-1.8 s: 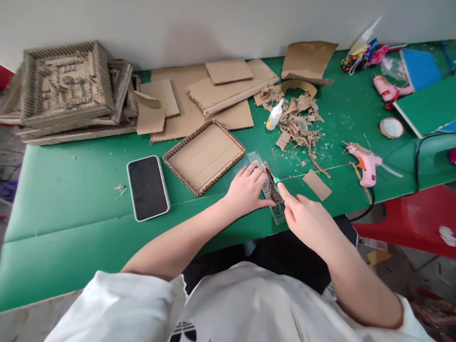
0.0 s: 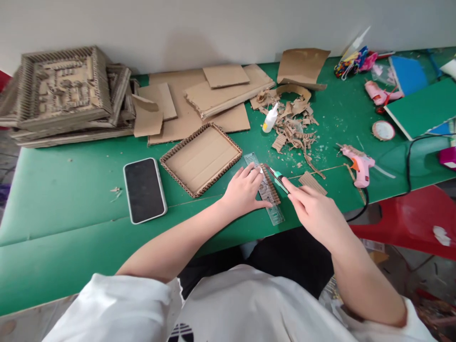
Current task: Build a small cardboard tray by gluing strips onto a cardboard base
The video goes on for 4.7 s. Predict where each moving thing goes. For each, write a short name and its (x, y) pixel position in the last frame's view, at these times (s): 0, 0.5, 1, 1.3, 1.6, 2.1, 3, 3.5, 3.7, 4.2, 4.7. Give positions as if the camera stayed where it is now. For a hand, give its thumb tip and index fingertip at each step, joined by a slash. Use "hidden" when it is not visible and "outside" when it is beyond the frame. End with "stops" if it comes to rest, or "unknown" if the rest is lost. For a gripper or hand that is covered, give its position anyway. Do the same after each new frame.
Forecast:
green and black utility knife: (284, 183) (276, 176) (277, 178) (278, 180) (280, 184) (288, 198) (292, 210) (298, 222) (302, 227) (301, 234) (296, 194)
right hand: (291, 196)/(281, 179) (286, 185)/(275, 170) (281, 192)/(272, 173) (284, 193)/(273, 175) (286, 197)/(274, 178) (296, 211)/(279, 190) (303, 225)/(284, 201) (314, 238)/(292, 214) (320, 246)/(296, 221) (315, 249)/(301, 228) (305, 203)/(302, 187)

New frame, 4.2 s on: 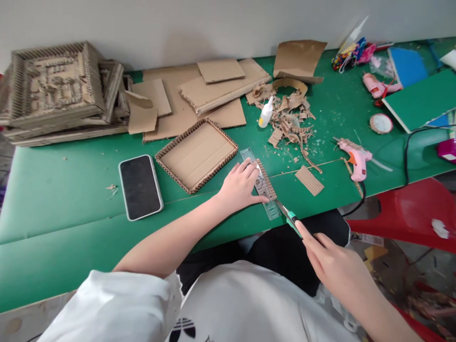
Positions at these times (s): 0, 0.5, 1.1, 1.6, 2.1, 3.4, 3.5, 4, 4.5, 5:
green and black utility knife: (297, 228) (291, 189) (330, 155) (295, 160) (287, 166) (279, 182) (280, 182) (280, 185) (282, 194) (283, 202)
right hand: (311, 242)/(297, 222) (301, 197)/(298, 181) (330, 133)/(334, 134) (283, 152)/(294, 151) (274, 159)/(280, 156) (270, 175)/(270, 174) (271, 176)/(270, 175) (270, 179)/(271, 178) (272, 189)/(273, 186) (276, 198)/(276, 196)

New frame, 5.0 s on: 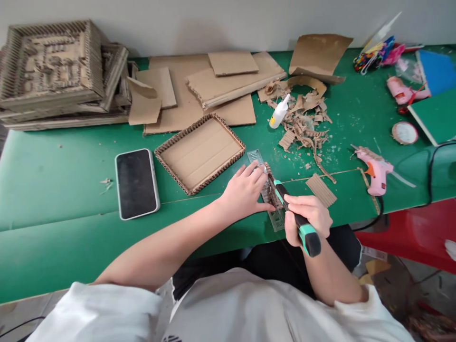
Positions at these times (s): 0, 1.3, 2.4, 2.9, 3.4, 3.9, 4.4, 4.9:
green and black utility knife: (295, 217) (317, 255) (323, 270) (330, 268) (335, 233) (305, 182) (287, 165) (302, 194)
clear plastic ruler: (266, 192) (266, 192) (266, 192) (259, 192) (259, 209) stops
corrugated cardboard strip: (271, 187) (271, 187) (271, 187) (271, 187) (270, 190) (269, 189) (265, 167) (260, 171)
left hand: (274, 211)/(266, 175) (274, 211)/(265, 175) (274, 211)/(266, 175) (257, 210)/(259, 176) (271, 201)/(267, 163) (268, 200)/(273, 161) (266, 168)/(265, 111) (262, 170)/(259, 116)
right hand: (287, 210)/(288, 209) (311, 251)/(313, 248) (318, 267)/(316, 267) (320, 259)/(320, 262) (304, 218)/(310, 226) (281, 178)/(290, 180) (266, 158)/(279, 153) (268, 166)/(267, 163)

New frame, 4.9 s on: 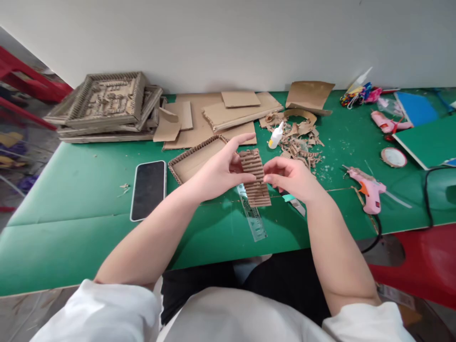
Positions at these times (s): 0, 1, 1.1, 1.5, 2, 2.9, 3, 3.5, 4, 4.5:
green and black utility knife: (288, 197) (288, 197) (288, 197) (288, 197) (288, 197) (288, 197) (280, 187) (295, 168) (304, 171) (281, 180)
corrugated cardboard strip: (254, 178) (257, 182) (254, 170) (250, 159) (254, 174) (253, 181) (253, 182) (252, 187) (253, 190) (256, 190)
left hand: (256, 178)/(255, 136) (260, 185)/(260, 150) (256, 173)/(249, 143) (255, 165)/(231, 141) (250, 180)/(237, 179) (257, 176)/(260, 155) (252, 174)/(255, 155) (250, 179)/(253, 165) (251, 181)/(252, 166) (255, 180)/(254, 167)
right hand: (261, 174)/(263, 174) (263, 176)/(263, 185) (266, 170)/(265, 174) (268, 184)/(266, 168) (283, 179)/(274, 163) (275, 169)/(276, 160) (275, 177)/(283, 171) (291, 176)/(297, 176) (280, 160)/(286, 160) (264, 170)/(268, 170)

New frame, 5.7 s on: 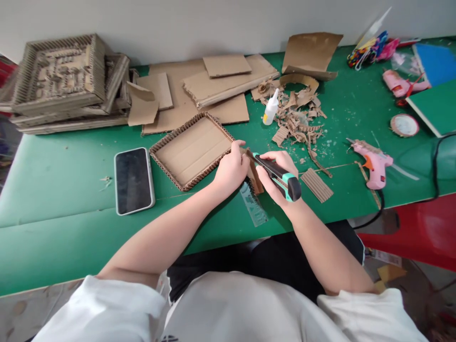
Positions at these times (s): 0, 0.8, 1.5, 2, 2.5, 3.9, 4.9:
green and black utility knife: (276, 175) (275, 206) (281, 222) (283, 239) (289, 257) (277, 206) (275, 205)
right hand: (259, 168)/(261, 161) (262, 193)/(258, 182) (268, 206)/(269, 197) (272, 222)/(272, 214) (278, 237)/(277, 230) (263, 189)/(263, 179) (263, 191)/(265, 182)

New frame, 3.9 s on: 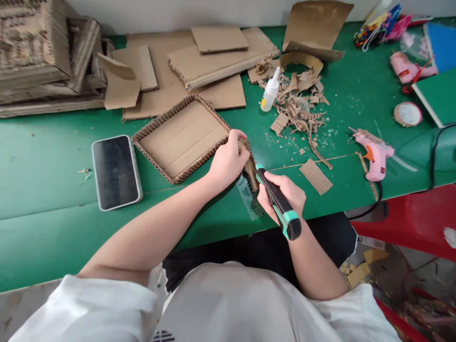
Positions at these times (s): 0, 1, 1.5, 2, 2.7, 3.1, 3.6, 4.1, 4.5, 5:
green and black utility knife: (276, 201) (274, 199) (279, 203) (275, 203) (275, 210) (276, 215) (276, 218) (276, 221) (275, 224) (277, 243)
right hand: (261, 181)/(261, 170) (261, 183)/(262, 174) (264, 186)/(265, 177) (260, 186)/(262, 177) (261, 191)/(263, 184) (263, 195)/(262, 188) (264, 200)/(263, 194) (264, 203)/(264, 196) (263, 206)/(265, 199) (267, 224)/(268, 220)

